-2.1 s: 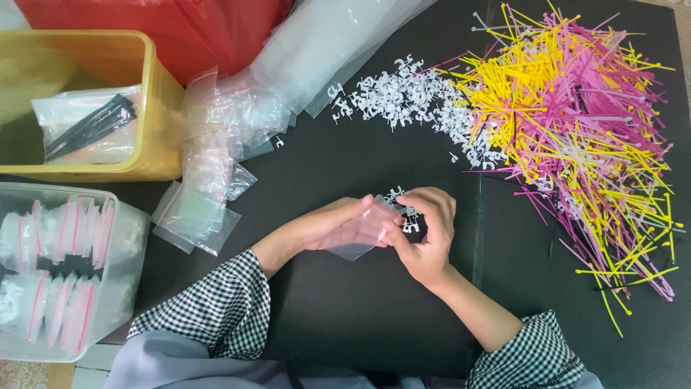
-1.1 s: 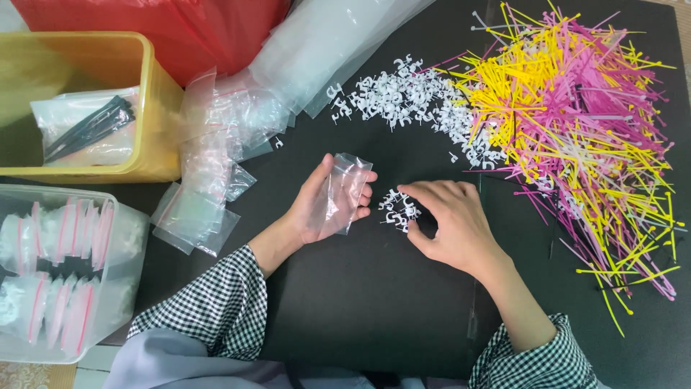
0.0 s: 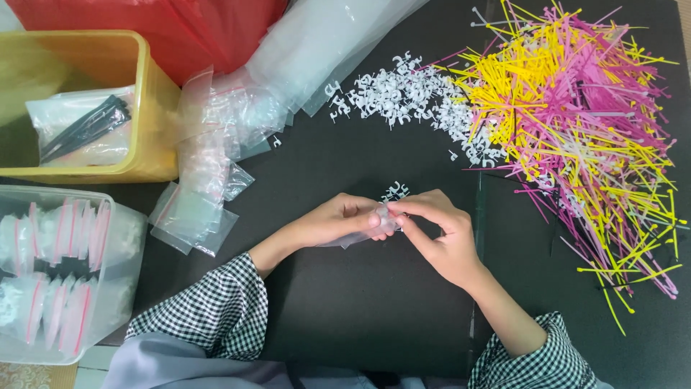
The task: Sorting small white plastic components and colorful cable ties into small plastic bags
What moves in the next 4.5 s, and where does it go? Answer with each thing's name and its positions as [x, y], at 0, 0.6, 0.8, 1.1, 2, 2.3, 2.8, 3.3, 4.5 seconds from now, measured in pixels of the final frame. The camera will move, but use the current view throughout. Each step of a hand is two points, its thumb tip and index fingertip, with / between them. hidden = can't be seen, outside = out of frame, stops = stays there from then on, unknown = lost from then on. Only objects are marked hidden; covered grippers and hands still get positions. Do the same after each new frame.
small clear zip bag: [365, 228] [342, 195] [343, 196] [357, 210] [352, 202] [342, 192] [355, 203] [364, 227] [345, 191]
white plastic cable clip: hidden hidden hidden hidden hidden [393, 204] [418, 196] [405, 213] hidden
left hand: [380, 220]/[399, 218] [319, 156]/[378, 179] [323, 157]/[379, 179] [353, 179]/[390, 200] [335, 168]/[384, 190] [325, 153]/[378, 177] [351, 175]/[387, 195] [379, 219]/[401, 213] [326, 157]/[381, 179]
right hand: [399, 217]/[388, 206] [410, 204]/[396, 195] [412, 197]/[400, 189] [421, 192]/[419, 172] [405, 217]/[392, 187] [399, 208]/[393, 202] [421, 197]/[421, 178] [403, 215]/[400, 204] [401, 205]/[400, 198]

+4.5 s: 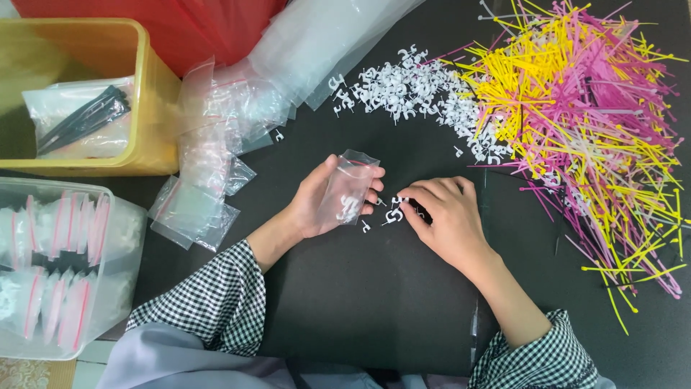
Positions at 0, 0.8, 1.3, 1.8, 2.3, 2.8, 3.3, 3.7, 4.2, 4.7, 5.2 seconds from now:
small clear zip bag: [348, 188] [368, 218] [352, 193] [348, 189] [363, 227] [339, 180] [346, 186] [374, 221] [357, 201] [356, 195] [375, 219]
white plastic cable clip: [402, 200] [434, 193] hidden hidden hidden hidden hidden hidden hidden hidden hidden
white plastic cable clip: [365, 227] [365, 227] [365, 227] [365, 227] [365, 227] [365, 227] [384, 209] [391, 216] hidden hidden hidden
left hand: [329, 153]/[384, 176] [383, 207]/[401, 204] [340, 161]/[386, 178] [333, 152]/[381, 174] [388, 225]/[400, 217] [317, 145]/[372, 160] [329, 154]/[378, 171] [390, 234]/[402, 213] [350, 180]/[387, 191] [348, 171]/[388, 184] [388, 226]/[403, 210]
right hand: [404, 203]/[403, 195] [428, 192]/[428, 186] [400, 212]/[392, 192] [390, 216]/[384, 210] [397, 220]/[390, 211] [361, 236]/[364, 197] [391, 215]/[382, 209] [397, 224]/[396, 212] [421, 203]/[413, 184] [398, 215]/[395, 212] [399, 223]/[400, 213]

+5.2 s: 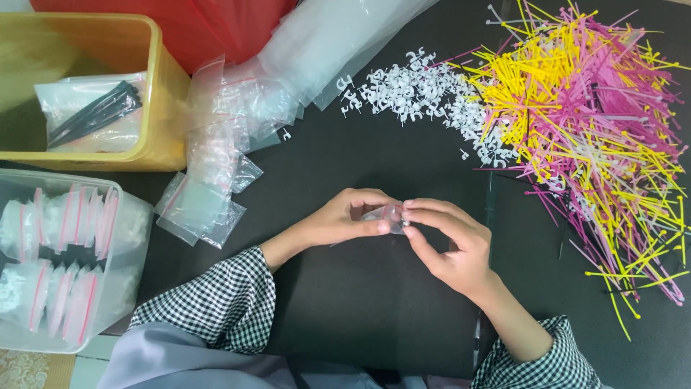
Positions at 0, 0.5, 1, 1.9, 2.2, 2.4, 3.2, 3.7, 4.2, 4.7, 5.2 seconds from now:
small clear zip bag: [380, 219] [372, 200] [408, 191] [424, 196] [414, 186] [417, 187] [398, 185] [404, 186] [399, 180] [398, 212] [396, 218]
left hand: [393, 227]/[408, 212] [344, 171]/[395, 184] [386, 190]/[400, 176] [402, 230]/[404, 190] [397, 216]/[402, 208] [398, 214]/[406, 208] [399, 204]/[398, 201] [399, 215]/[396, 197] [396, 205]/[394, 197] [394, 206]/[400, 200] [385, 192]/[387, 200]
right hand: [404, 225]/[405, 214] [381, 228]/[388, 199] [398, 205]/[403, 191] [408, 203]/[409, 191] [411, 200]/[406, 192] [405, 203]/[404, 190] [393, 219]/[398, 197] [406, 206]/[407, 190] [406, 205]/[404, 196] [411, 200]/[404, 193] [421, 191]/[410, 199]

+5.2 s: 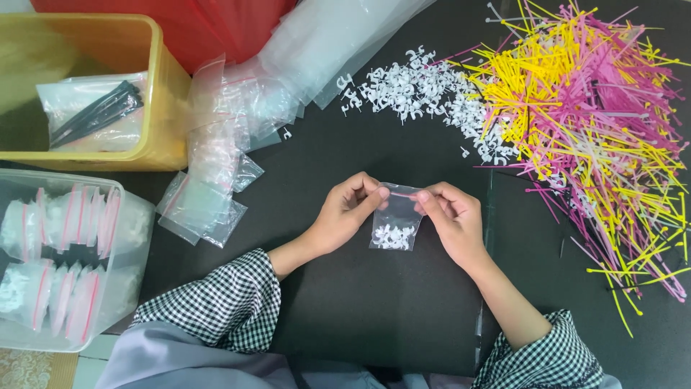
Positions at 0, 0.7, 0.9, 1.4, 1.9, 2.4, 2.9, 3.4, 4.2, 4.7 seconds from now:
small clear zip bag: [396, 217] [401, 215] [399, 220] [395, 226] [394, 213] [364, 230] [135, 246] [4, 233] [41, 285] [33, 282]
left hand: [385, 191]/[387, 200] [391, 192]/[393, 197] [398, 199]/[400, 200] [394, 203]/[392, 205] [387, 191]/[384, 204] [345, 247]/[346, 209] [9, 314]/[6, 304] outside [2, 352]/outside [117, 311]/[87, 295]
right hand: [422, 190]/[411, 199] [421, 192]/[408, 198] [413, 195]/[404, 200] [409, 203]/[399, 202] [420, 191]/[403, 198] [365, 236]/[356, 230] [71, 278]/[66, 274] outside [27, 289]/[12, 303] [88, 288]/[67, 283]

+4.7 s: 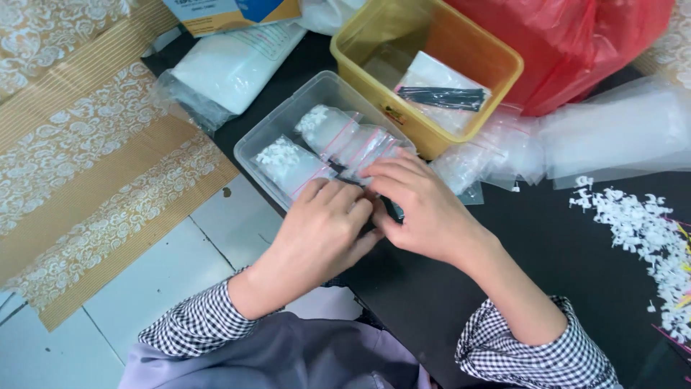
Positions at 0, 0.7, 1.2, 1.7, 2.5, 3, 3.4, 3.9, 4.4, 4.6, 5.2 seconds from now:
left hand: [374, 234]/[365, 209] [539, 320]/[551, 300] outside outside outside outside outside outside outside outside outside
right hand: [375, 206]/[368, 194] [578, 334]/[580, 316] outside outside outside outside outside outside outside outside outside

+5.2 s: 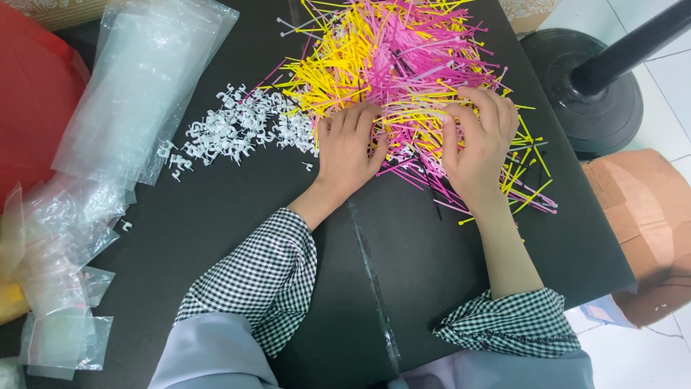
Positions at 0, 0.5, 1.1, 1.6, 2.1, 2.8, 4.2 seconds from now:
yellow cable tie: hidden hidden hidden [396, 126] [397, 126] [295, 208] [242, 227]
yellow cable tie: hidden hidden hidden hidden hidden [345, 163] [243, 235]
left hand: [383, 133]/[380, 109] [388, 124]/[378, 92] [367, 115]/[369, 111] [380, 130]/[382, 122] [376, 131]/[380, 119] [264, 213]/[271, 205] [220, 241]/[219, 237]
right hand: [445, 115]/[444, 111] [432, 119]/[432, 117] [437, 114]/[441, 90] [428, 123]/[422, 116] [444, 117]/[439, 111] [366, 170]/[362, 160] [276, 222]/[271, 208]

